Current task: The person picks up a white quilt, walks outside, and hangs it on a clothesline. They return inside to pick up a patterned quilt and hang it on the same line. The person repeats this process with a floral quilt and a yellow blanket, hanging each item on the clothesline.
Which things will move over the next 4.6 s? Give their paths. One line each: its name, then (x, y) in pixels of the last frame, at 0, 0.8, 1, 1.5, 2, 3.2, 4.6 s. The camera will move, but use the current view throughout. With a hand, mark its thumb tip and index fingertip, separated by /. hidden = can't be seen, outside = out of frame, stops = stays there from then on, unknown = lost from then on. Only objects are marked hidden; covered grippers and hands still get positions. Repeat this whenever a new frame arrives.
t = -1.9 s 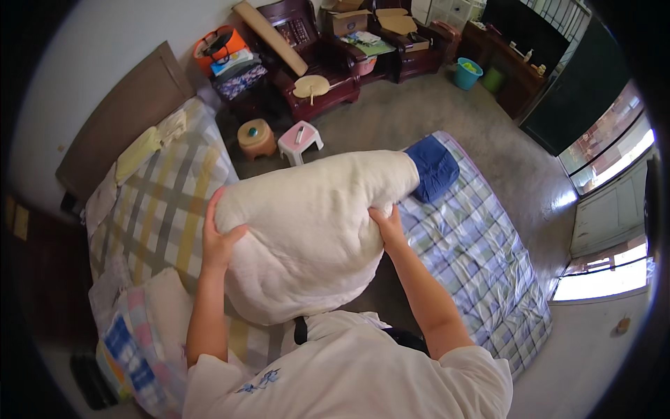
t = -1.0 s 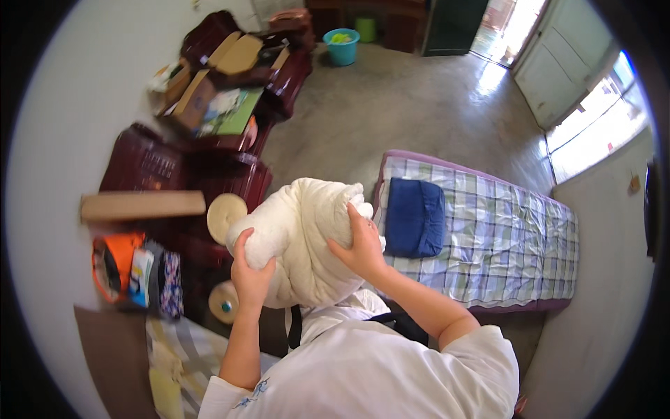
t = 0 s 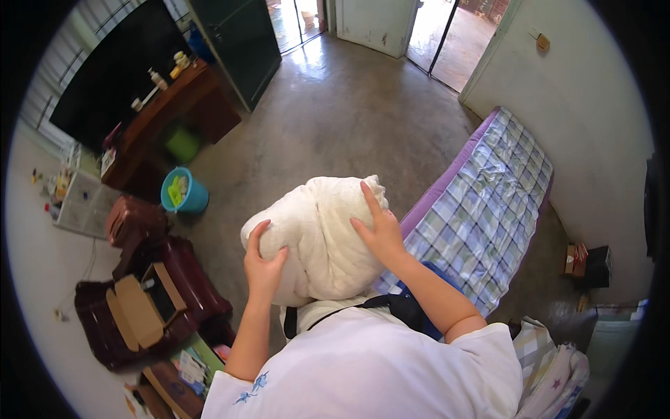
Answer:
white quilt: (316, 239) (383, 43) (400, 25) (429, 4) outside (470, 3) outside
brown mesh door curtain: (450, 38) (450, 38) (450, 38) (450, 38) (471, 6) hidden hidden
left hand: (283, 248)/(268, 223) (370, 39)/(372, 30) (391, 21)/(390, 14) (422, 1)/outside outside outside outside
right hand: (355, 223)/(367, 183) (403, 53)/(416, 47) (415, 32)/(427, 26) (440, 6)/(449, 2) outside (474, 2)/outside outside

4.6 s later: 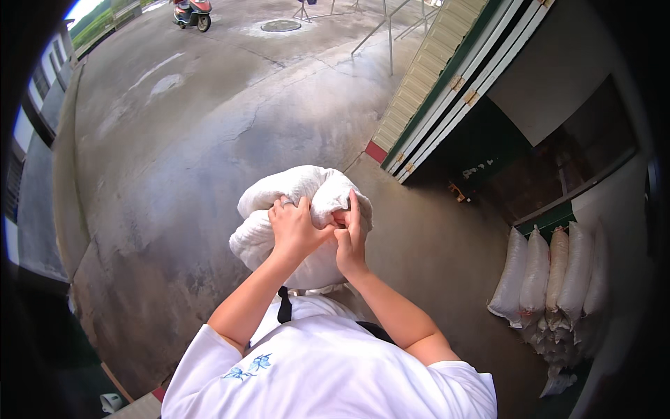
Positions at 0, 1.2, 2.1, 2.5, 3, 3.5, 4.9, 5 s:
white quilt: (298, 215) (340, 42) (397, 30) (416, 25) (426, 18) (433, 10) outside outside
left hand: (330, 227)/(305, 209) (347, 31)/(345, 33) (404, 20)/(404, 21) (421, 17)/(421, 18) (430, 10)/(429, 10) (432, 5)/(430, 1) outside outside
right hand: (338, 229)/(353, 193) (365, 49)/(362, 54) (408, 42)/(419, 47) (423, 37)/(434, 34) (436, 24)/(439, 22) (439, 3)/(440, 1) outside outside

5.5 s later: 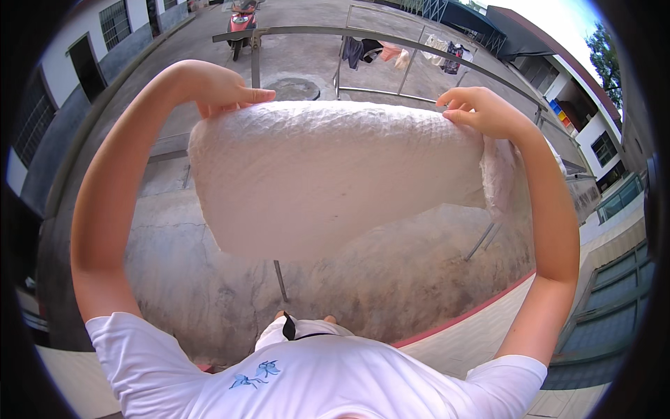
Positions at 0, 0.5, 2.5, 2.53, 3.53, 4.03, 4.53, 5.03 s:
white quilt: (340, 168) (377, 177) (384, 190) (388, 190) (456, 173) (453, 179) (479, 156) (476, 172)
left hand: (276, 99)/(244, 115) (301, 82)/(265, 109) (444, 194)/(441, 120) (439, 192)/(445, 124) (467, 227)/(478, 235) (473, 194)/(497, 193) (493, 179)/(515, 169) (487, 206)/(503, 193)
right hand: (444, 120)/(442, 105) (492, 179)/(494, 121) (439, 264)/(439, 246) (475, 245)/(476, 227) (524, 166)/(518, 131) (514, 197)/(529, 193) (570, 85)/(568, 83) (528, 182)/(528, 165)

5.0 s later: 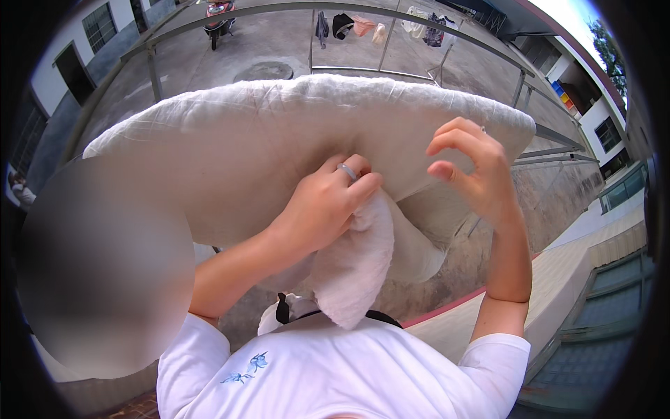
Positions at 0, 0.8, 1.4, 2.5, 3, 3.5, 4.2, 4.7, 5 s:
white quilt: (319, 157) (300, 162) (258, 139) (289, 139) (304, 172) (289, 158) (295, 165) (288, 165) (260, 166)
left hand: (351, 205)/(371, 186) (199, 197)/(180, 188) (81, 51)/(76, 48) (54, 123)/(50, 125) (71, 182)/(62, 179) (79, 157)/(66, 154) (176, 88)/(163, 100) (160, 65)/(153, 58) (71, 185)/(78, 183)
right hand: (422, 166)/(430, 135) (294, 144)/(285, 115) outside (521, 50)/(528, 59) (524, 147)/(529, 151) (532, 97)/(550, 105) (413, 67)/(417, 72) (426, 64)/(436, 73) (282, 97)/(299, 77)

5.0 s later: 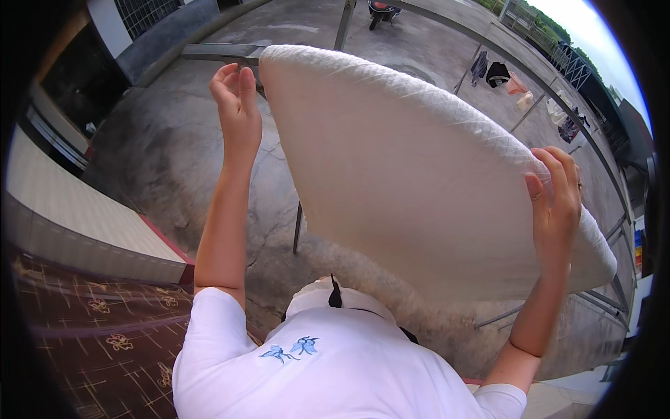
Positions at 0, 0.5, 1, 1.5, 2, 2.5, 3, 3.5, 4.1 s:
white quilt: (414, 173) (413, 156) (404, 174) (401, 167) (401, 167) hidden hidden hidden hidden
left hand: (244, 67)/(246, 71) (269, 25)/(263, 31) (397, 109)/(400, 64) (304, 134)/(316, 110) (152, 192)/(156, 185) (123, 164)/(121, 162) (97, 149)/(93, 148) (80, 156)/(76, 158) (61, 166)/(60, 164)
right hand: (537, 168)/(544, 157) (528, 102)/(535, 121) (426, 131)/(459, 103) (295, 146)/(321, 96) (194, 152)/(181, 152) (127, 131)/(126, 125) (108, 123)/(104, 122) (79, 135)/(76, 136) (67, 146)/(65, 147)

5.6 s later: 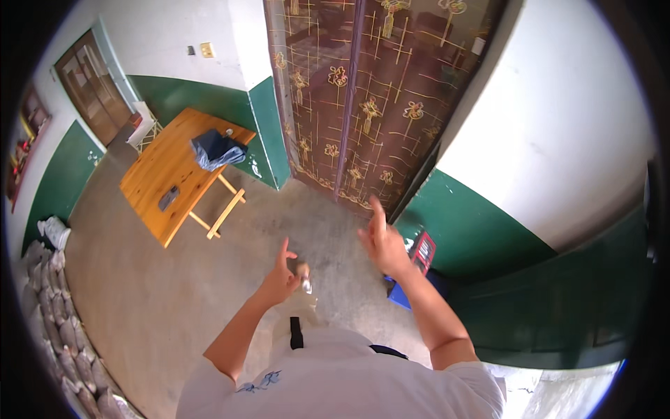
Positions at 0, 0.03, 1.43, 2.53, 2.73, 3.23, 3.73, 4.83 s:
left hand: (300, 280)/(291, 247) (301, 264)/(292, 231) (371, 49)/(371, 40) (365, 16)/(363, 13) (358, 17)/(357, 15) (329, 17)/(324, 15) (304, 9)/(301, 8) (232, 23)/(229, 29)
right hand: (363, 241)/(373, 212) (357, 222)/(371, 192) (414, 59)/(417, 52) (381, 17)/(380, 17) (376, 16)/(373, 14) (339, 6)/(335, 4) (309, 6)/(305, 4) (239, 22)/(240, 26)

